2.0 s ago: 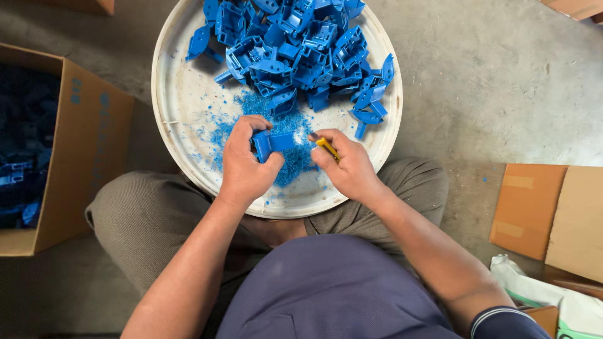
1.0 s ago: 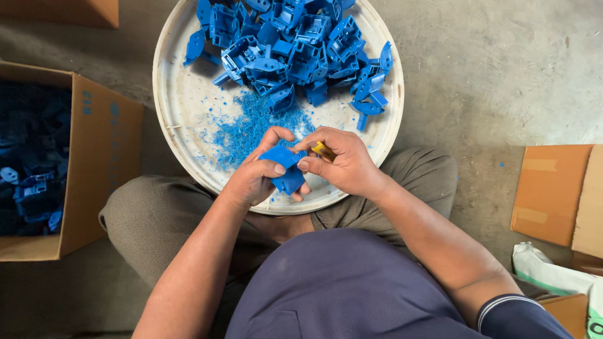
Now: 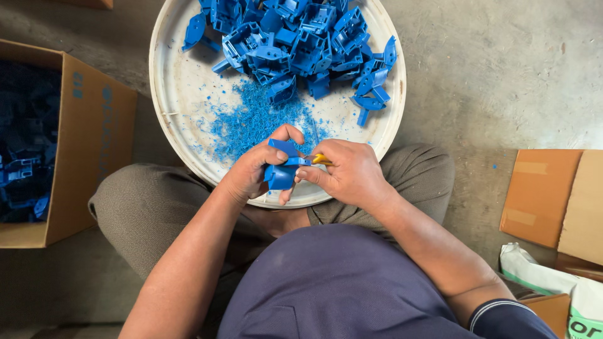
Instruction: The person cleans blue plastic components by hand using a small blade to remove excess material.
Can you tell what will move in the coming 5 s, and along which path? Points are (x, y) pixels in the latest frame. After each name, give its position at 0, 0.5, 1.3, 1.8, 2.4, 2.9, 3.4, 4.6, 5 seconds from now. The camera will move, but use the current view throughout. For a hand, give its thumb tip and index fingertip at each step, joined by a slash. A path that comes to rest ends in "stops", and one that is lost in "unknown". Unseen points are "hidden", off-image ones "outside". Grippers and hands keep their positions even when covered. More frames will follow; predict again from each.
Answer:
blue plastic component: (270, 60) (270, 60) (270, 60) (270, 60) (273, 77) (282, 97) (295, 103) (272, 122) (276, 124)
small yellow-handled knife: (319, 159) (320, 161) (329, 158) (329, 122) (320, 75) (319, 112) (313, 95) (295, 115) (292, 120)
left hand: (283, 153)/(300, 140) (284, 153)/(298, 145) (270, 155)/(294, 150) outside (282, 102)/(264, 79) (272, 91)/(279, 84) (293, 100)/(293, 94) (274, 80)/(272, 85) (279, 83)/(276, 90)
right hand: (297, 175)/(315, 161) (299, 171)/(321, 168) (306, 171)/(305, 164) (314, 129)/(316, 124) (296, 80)/(308, 78) (316, 114)/(305, 105) (302, 100)/(308, 95) (267, 153)/(287, 113) (265, 154)/(289, 120)

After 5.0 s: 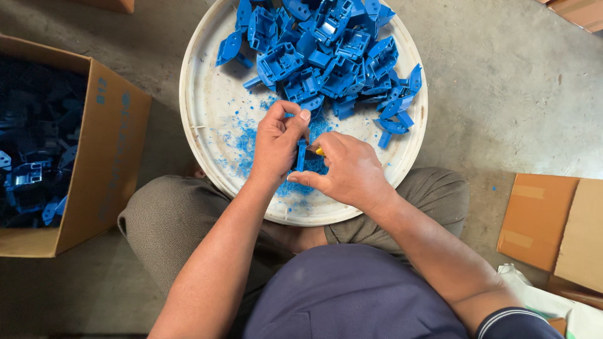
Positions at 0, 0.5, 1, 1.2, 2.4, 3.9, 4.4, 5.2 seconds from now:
small yellow-handled knife: (319, 151) (316, 154) (314, 159) (316, 153) (317, 169) (326, 146) (327, 150) (326, 161)
left hand: (307, 113)/(302, 118) (309, 115)/(303, 120) (308, 113)/(302, 120) (308, 115)/(302, 120) (305, 113)/(297, 119) (301, 118)/(303, 140) (306, 119)/(307, 141) (298, 117)/(300, 133)
right hand: (291, 183)/(315, 150) (290, 181)/(316, 156) (289, 176)/(315, 162) (290, 178)/(316, 155) (290, 176)/(319, 173) (294, 178)/(325, 147) (294, 177)/(325, 150) (306, 163)/(331, 168)

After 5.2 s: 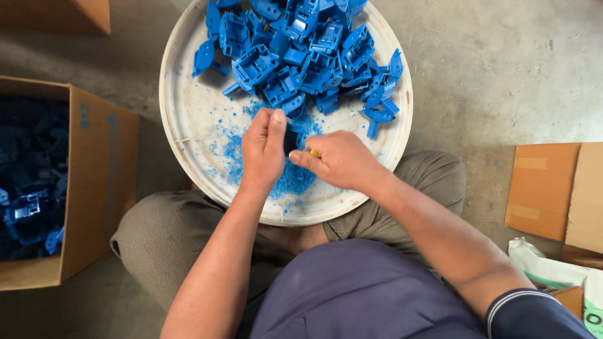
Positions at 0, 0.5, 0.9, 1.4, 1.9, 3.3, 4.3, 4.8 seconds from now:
small yellow-handled knife: (313, 153) (312, 137) (311, 140) (303, 145) (294, 151) (300, 147) (307, 135) (312, 131)
left hand: (279, 112)/(284, 128) (276, 131)/(278, 133) (281, 133)/(280, 132) (265, 102)/(273, 122) (269, 99)/(271, 122) (277, 100)/(277, 122) (283, 106)/(281, 124) (285, 106)/(283, 124)
right hand: (293, 158)/(320, 159) (287, 152)/(312, 145) (289, 148)/(311, 147) (303, 149)/(301, 155) (296, 151)/(295, 148) (297, 150)/(300, 140) (283, 171)/(306, 135) (282, 174)/(309, 134)

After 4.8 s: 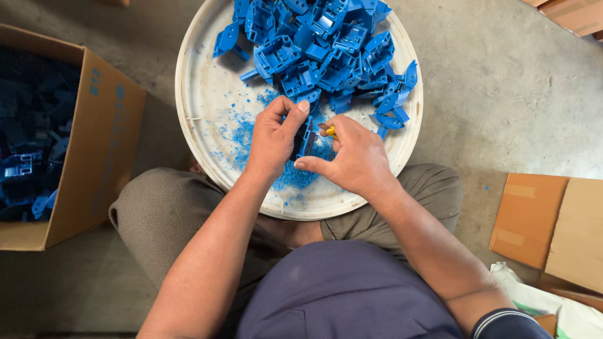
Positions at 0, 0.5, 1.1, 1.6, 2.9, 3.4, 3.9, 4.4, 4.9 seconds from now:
blue plastic component: (304, 137) (304, 142) (304, 139) (301, 136) (296, 128) (296, 127) (297, 129) stops
small yellow-handled knife: (330, 131) (321, 141) (316, 150) (315, 148) (319, 145) (317, 145) (319, 139) (315, 142) (317, 165)
left hand: (305, 103)/(300, 121) (307, 104)/(302, 122) (304, 103)/(299, 121) (301, 103)/(294, 122) (271, 100)/(282, 113) (271, 101)/(282, 115) (290, 99)/(283, 117) (295, 102)/(285, 120) (297, 100)/(287, 115)
right hand: (296, 170)/(325, 133) (291, 176)/(319, 140) (293, 168)/(319, 153) (291, 167)/(321, 153) (296, 149)/(319, 157) (297, 146)/(316, 158) (294, 159)/(316, 140) (293, 161)/(316, 144) (297, 170)/(318, 170)

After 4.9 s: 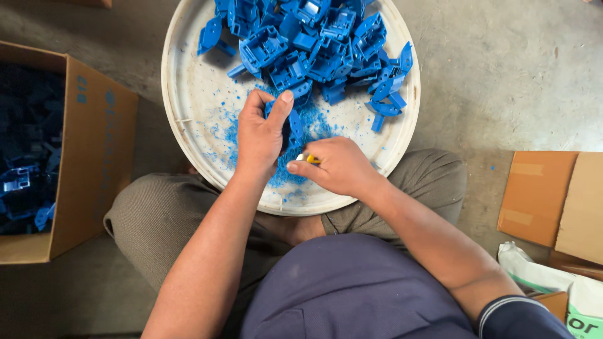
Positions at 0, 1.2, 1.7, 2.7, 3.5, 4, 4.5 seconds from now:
small yellow-handled knife: (312, 159) (325, 160) (326, 133) (322, 161) (312, 146) (313, 170) (336, 136)
right hand: (291, 166)/(314, 164) (305, 155)/(313, 154) (296, 160)/(315, 127) (297, 159)/(305, 147) (288, 173)/(312, 148) (296, 176)/(308, 183) (305, 143)/(312, 117)

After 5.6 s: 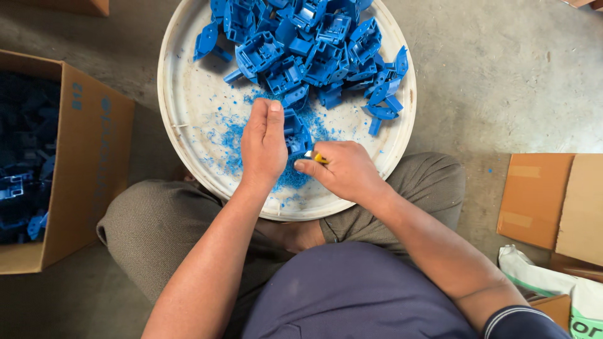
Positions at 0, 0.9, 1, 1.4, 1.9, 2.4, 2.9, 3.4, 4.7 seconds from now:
blue plastic component: (296, 137) (297, 149) (298, 149) (298, 152) (297, 154) (296, 153) (296, 153) (294, 141) (300, 147)
small yellow-handled knife: (319, 158) (319, 136) (316, 137) (318, 139) (316, 142) (316, 148) (314, 162) (326, 140) (322, 142)
left hand: (274, 103)/(280, 117) (288, 120)/(288, 114) (289, 122)/(289, 116) (289, 123)/(288, 122) (289, 123)/(285, 124) (290, 124)/(283, 126) (288, 124)/(282, 127) (279, 113)/(292, 123) (287, 116)/(295, 136)
right hand: (296, 167)/(321, 165) (296, 177)/(311, 138) (292, 183)/(310, 140) (293, 185)/(313, 144) (291, 187)/(315, 149) (290, 183)/(321, 156) (288, 179)/(320, 166) (308, 144)/(312, 141) (295, 163)/(319, 144)

